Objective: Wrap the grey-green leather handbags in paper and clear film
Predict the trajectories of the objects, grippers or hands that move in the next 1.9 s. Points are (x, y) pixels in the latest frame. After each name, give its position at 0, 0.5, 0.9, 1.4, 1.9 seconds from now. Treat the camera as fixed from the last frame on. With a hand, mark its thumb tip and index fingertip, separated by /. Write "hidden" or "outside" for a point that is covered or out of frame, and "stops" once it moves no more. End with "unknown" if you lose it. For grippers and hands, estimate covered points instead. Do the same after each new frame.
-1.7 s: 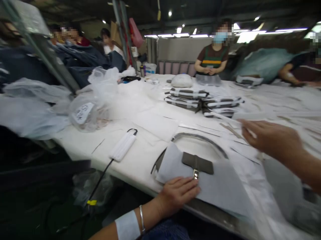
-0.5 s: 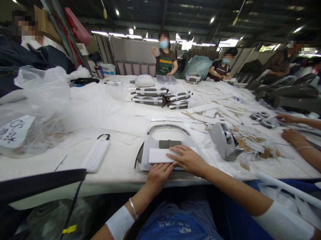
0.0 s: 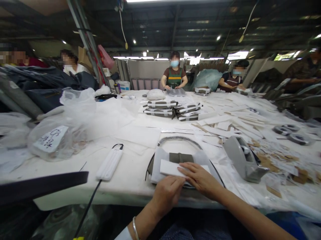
left hand: (182, 184)/(187, 179) (180, 183)/(183, 169) (178, 185)/(183, 171) (181, 182)/(185, 166) (177, 179)/(189, 169)
right hand: (185, 179)/(178, 169) (186, 181)/(178, 170) (185, 185)/(178, 170) stops

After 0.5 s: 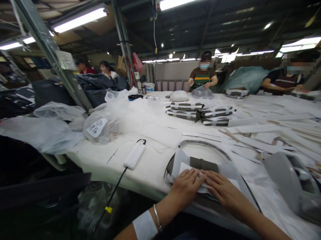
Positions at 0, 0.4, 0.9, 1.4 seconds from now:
left hand: (200, 190)/(205, 175) (198, 191)/(204, 178) (201, 189)/(208, 173) (197, 185)/(212, 178)

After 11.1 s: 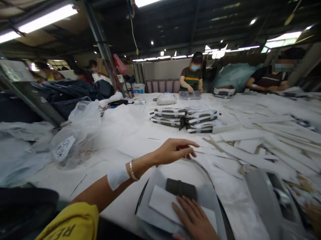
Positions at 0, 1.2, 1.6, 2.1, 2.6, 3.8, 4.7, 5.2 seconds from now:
white rectangular foam pad: hidden (176, 212) (181, 213) (181, 213) (185, 213) (181, 212) stops
narrow white paper strip: (205, 150) (243, 222) stops
left hand: (196, 150)/(201, 147) (167, 227)/(180, 213) (165, 224)/(182, 218) (169, 225)/(182, 217) (172, 226)/(184, 212) (179, 230)/(192, 221) (174, 223)/(191, 220) (173, 223)/(190, 219)

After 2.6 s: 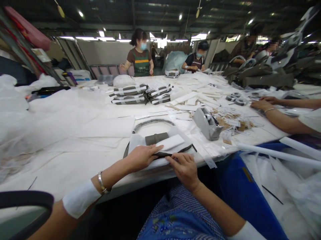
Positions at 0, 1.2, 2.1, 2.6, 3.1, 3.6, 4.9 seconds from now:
grey-green leather handbag with tissue paper: (159, 147) (158, 147) (159, 147) (157, 145) (151, 143) (147, 141) (150, 140)
white rectangular foam pad: (164, 145) (161, 148) (161, 149) (160, 148) (153, 146) (149, 141) (151, 142)
narrow white paper strip: (197, 143) (197, 143) (197, 143) (197, 143) (197, 143) (191, 132) hidden
left hand: (157, 157)/(163, 146) (162, 159)/(169, 149) (158, 157)/(168, 148) (157, 157)/(168, 148) (158, 157)/(160, 143) (149, 151)/(152, 138) (148, 152)/(157, 139)
right hand: (172, 160)/(167, 156) (181, 155)/(171, 149) (199, 155)/(196, 152) (189, 153)/(187, 152) (178, 138)/(181, 137) (195, 144)/(192, 138) unknown

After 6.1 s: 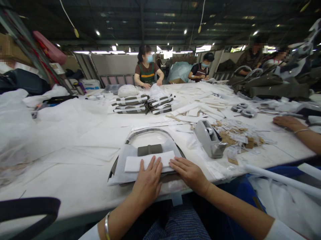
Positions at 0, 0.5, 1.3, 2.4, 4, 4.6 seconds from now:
narrow white paper strip: (176, 194) (172, 172) (162, 127) (167, 164) (167, 155) (167, 156)
left hand: (160, 178)/(164, 163) (161, 174)/(167, 164) (150, 172)/(162, 164) (154, 172)/(164, 163) unknown
right hand: (177, 171)/(168, 164) (158, 140)/(162, 138) (158, 128)/(158, 129) (161, 154)/(161, 151) (169, 171)/(164, 162) (170, 172)/(164, 161)

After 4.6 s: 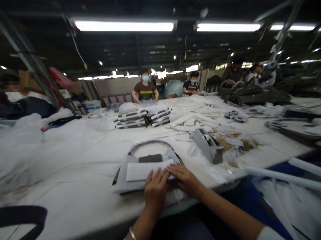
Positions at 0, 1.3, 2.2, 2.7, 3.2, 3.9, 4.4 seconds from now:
narrow white paper strip: (170, 165) (176, 186) (170, 170) (171, 167) stops
piece of clear tape: hidden hidden hidden hidden hidden (224, 157) (205, 170)
right hand: (174, 180)/(167, 169) (187, 207)/(181, 211) (169, 168)/(170, 168) (182, 159)/(178, 152) (205, 133)/(207, 139) (220, 156)/(222, 159) (204, 168)/(202, 169)

